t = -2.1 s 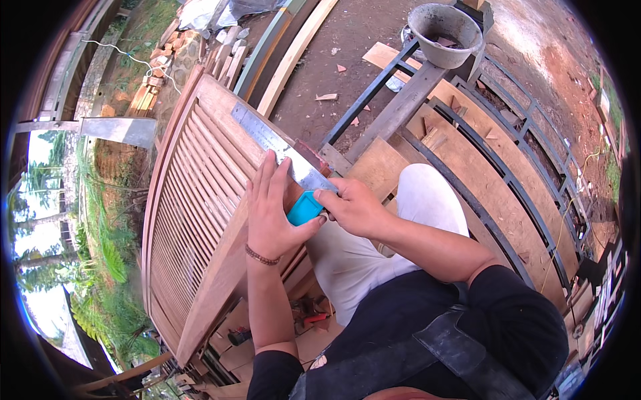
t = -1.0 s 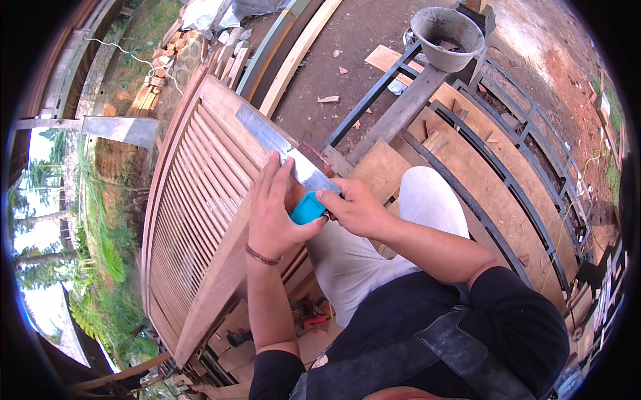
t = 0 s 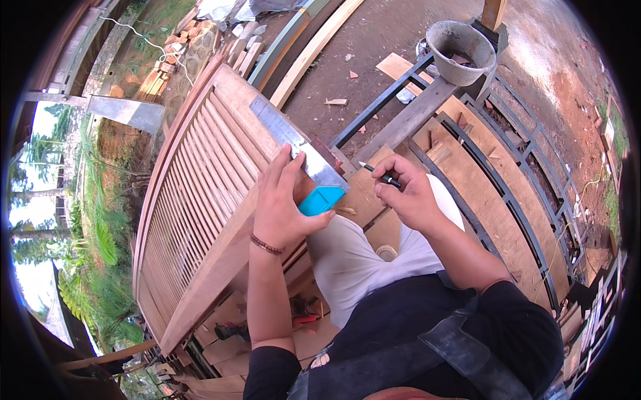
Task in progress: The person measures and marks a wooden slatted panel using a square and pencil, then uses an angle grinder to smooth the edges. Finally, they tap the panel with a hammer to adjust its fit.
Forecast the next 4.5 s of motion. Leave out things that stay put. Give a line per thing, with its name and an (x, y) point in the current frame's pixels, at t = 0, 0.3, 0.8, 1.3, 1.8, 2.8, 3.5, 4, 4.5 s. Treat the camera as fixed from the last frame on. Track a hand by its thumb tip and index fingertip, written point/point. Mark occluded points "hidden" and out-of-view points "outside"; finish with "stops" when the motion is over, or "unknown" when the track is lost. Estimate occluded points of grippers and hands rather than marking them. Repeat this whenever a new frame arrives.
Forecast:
steel try square with turquoise handle: (306, 154) (304, 149) (299, 141) (301, 142) (304, 142) (308, 144) (312, 148) (306, 198) (289, 185)
dark green pencil: (381, 175) (358, 149) (339, 138) (352, 165) (330, 143) (342, 151) hidden hidden hidden
left hand: (323, 211)/(300, 156) (331, 212)/(305, 157) (336, 206)/(309, 152) (337, 207)/(309, 154) (338, 206)/(311, 151) (342, 206)/(316, 153) (345, 207)/(315, 157) (324, 205)/(322, 190) (319, 201)/(321, 186)
right hand: (376, 182)/(376, 180) (360, 152)/(354, 145) (339, 139)/(336, 135) (357, 158)/(356, 154) (334, 144)/(332, 138) (346, 151)/(347, 147) (351, 184)/(344, 190) (354, 179)/(347, 192) (343, 179)/(336, 192)

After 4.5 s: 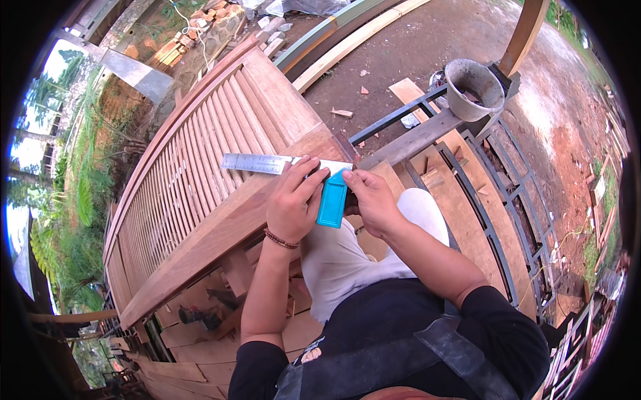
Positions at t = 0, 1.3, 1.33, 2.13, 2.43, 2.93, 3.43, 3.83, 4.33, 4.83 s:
dark green pencil: hidden hidden hidden hidden hidden hidden (402, 157) (372, 156) (321, 159) (325, 160)
left hand: (320, 185)/(325, 171) (321, 194)/(329, 179) (321, 193)/(328, 178) (321, 191)/(328, 176) (323, 191)/(328, 176) stops
right hand: (347, 169)/(337, 182) (351, 177)/(340, 188) (350, 177)/(340, 188) (350, 175)/(342, 187) (351, 176)/(343, 189) (353, 176)/(347, 190) (410, 172)/(401, 154) (383, 160)/(377, 153) (334, 160)/(327, 154) (339, 161)/(331, 158)

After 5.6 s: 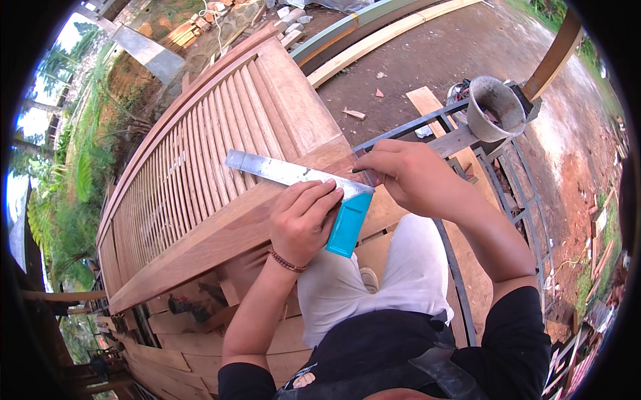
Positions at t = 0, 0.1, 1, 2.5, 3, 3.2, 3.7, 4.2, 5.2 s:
steel try square with turquoise handle: (306, 176) (306, 176) (301, 174) (464, 155) (462, 139) (461, 86) (429, 53) (357, 9) (286, 43)
dark green pencil: (359, 169) (345, 164) (332, 168) hidden hidden hidden hidden hidden (316, 49)
left hand: (334, 206)/(339, 192) (333, 206)/(338, 191) (339, 205)/(341, 191) (341, 204)/(324, 167) (335, 225)/(328, 183) (349, 231)/(339, 186) (355, 240)/(346, 195) (261, 181)/(260, 179) (262, 47)/(266, 30)
right hand: (382, 175)/(365, 166) (369, 172)/(352, 162) (347, 171)/(341, 165) (483, 233)/(480, 222) (478, 221)/(478, 210) (495, 176)/(491, 164) (486, 105)/(482, 101) (392, 21)/(387, 24) (299, 54)/(297, 60)

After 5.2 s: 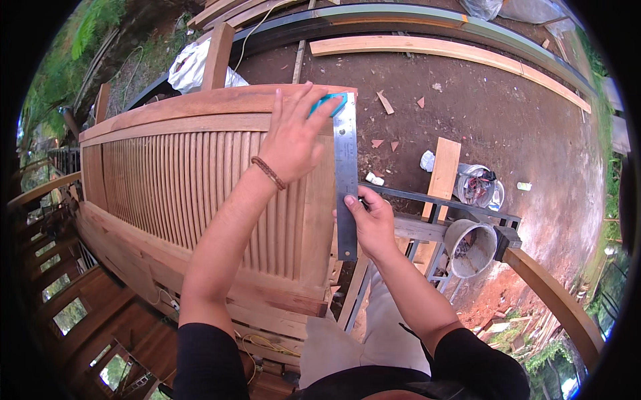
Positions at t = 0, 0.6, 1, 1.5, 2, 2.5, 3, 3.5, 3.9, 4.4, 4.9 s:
steel try square with turquoise handle: (346, 160) (336, 126) (333, 127) (333, 129) (333, 129) (333, 131) (336, 132) (337, 130) (336, 130) (334, 134) (333, 135)
dark green pencil: (365, 203) (351, 145) (351, 148) (351, 148) (352, 147) (352, 157) (349, 168) (349, 166) (348, 166) hidden hidden
left hand: (319, 134)/(340, 106) (345, 77)/(334, 67) (339, 78)/(330, 65) (339, 76)/(329, 63) (336, 76)/(330, 64) (336, 77)/(331, 65) (339, 74)/(334, 64) stops
right hand: (345, 198)/(341, 192) (328, 165)/(345, 147) (328, 172)/(345, 149) (327, 174)/(347, 150) (325, 175)/(347, 150) (321, 188)/(347, 161) (325, 199)/(345, 173) (325, 196)/(345, 170) (326, 195)/(346, 169) (323, 206)/(343, 179) (323, 205)/(342, 180)

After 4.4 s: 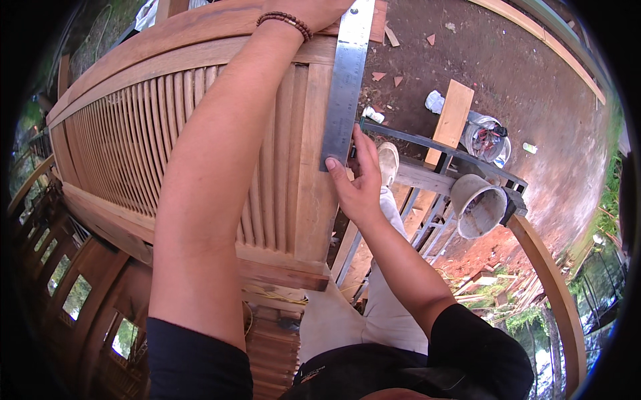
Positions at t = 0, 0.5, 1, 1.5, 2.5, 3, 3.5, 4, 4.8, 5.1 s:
steel try square with turquoise handle: (349, 64) (348, 66) (348, 67) (344, 67) (343, 59) (351, 59) (349, 58) (349, 58) (333, 274) (325, 283)
dark green pencil: hidden hidden hidden (355, 122) (408, 102) (389, 15) (371, 77) (378, 167) (377, 252) (382, 251)
left hand: outside outside outside outside outside outside outside outside (283, 257)/(284, 258) (281, 263)/(278, 254)
right hand: (329, 160)/(356, 125) (328, 160)/(354, 126) (326, 160)/(351, 127) (323, 162)/(349, 129) (403, 122)/(405, 106) (394, 24)/(393, 11) (385, 85)/(388, 84) (377, 184)/(372, 168) (385, 245)/(367, 248) (358, 307)/(347, 296)

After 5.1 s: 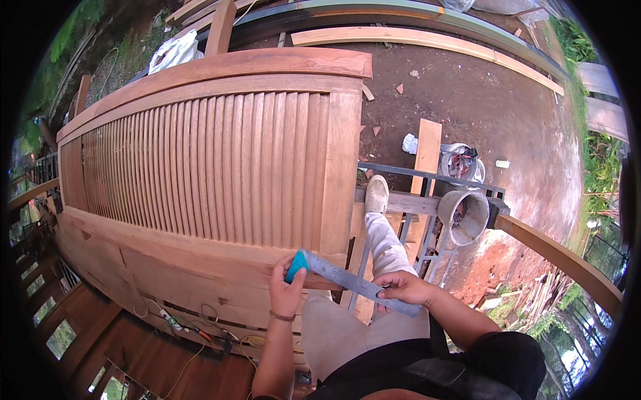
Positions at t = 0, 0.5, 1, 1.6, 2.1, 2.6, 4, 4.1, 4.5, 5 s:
steel try square with turquoise handle: (346, 279) (357, 203) (361, 114) (340, 70) (337, 62) (344, 52) (355, 56) (355, 55) (355, 52) (352, 51)
dark green pencil: (390, 244) (400, 232) (410, 115) (391, 70) (376, 40) (377, 37) hidden hidden hidden hidden
left hand: (303, 266)/(299, 260) (323, 187)/(317, 182) (311, 118)/(308, 100) (302, 80)/(286, 72) (301, 85)/(294, 88) (315, 86)/(311, 72) (317, 98)/(327, 72) (316, 97)/(327, 71) (309, 92)/(324, 69) (305, 91)/(319, 69)
right hand: (380, 297)/(368, 290) (389, 239)/(384, 226) (407, 147)/(407, 124) (392, 56)/(392, 57) (361, 36)/(372, 29) (373, 25)/(373, 29) (379, 39)/(373, 39) (380, 39)/(374, 39) (375, 40)/(370, 41) (371, 39)/(366, 40)

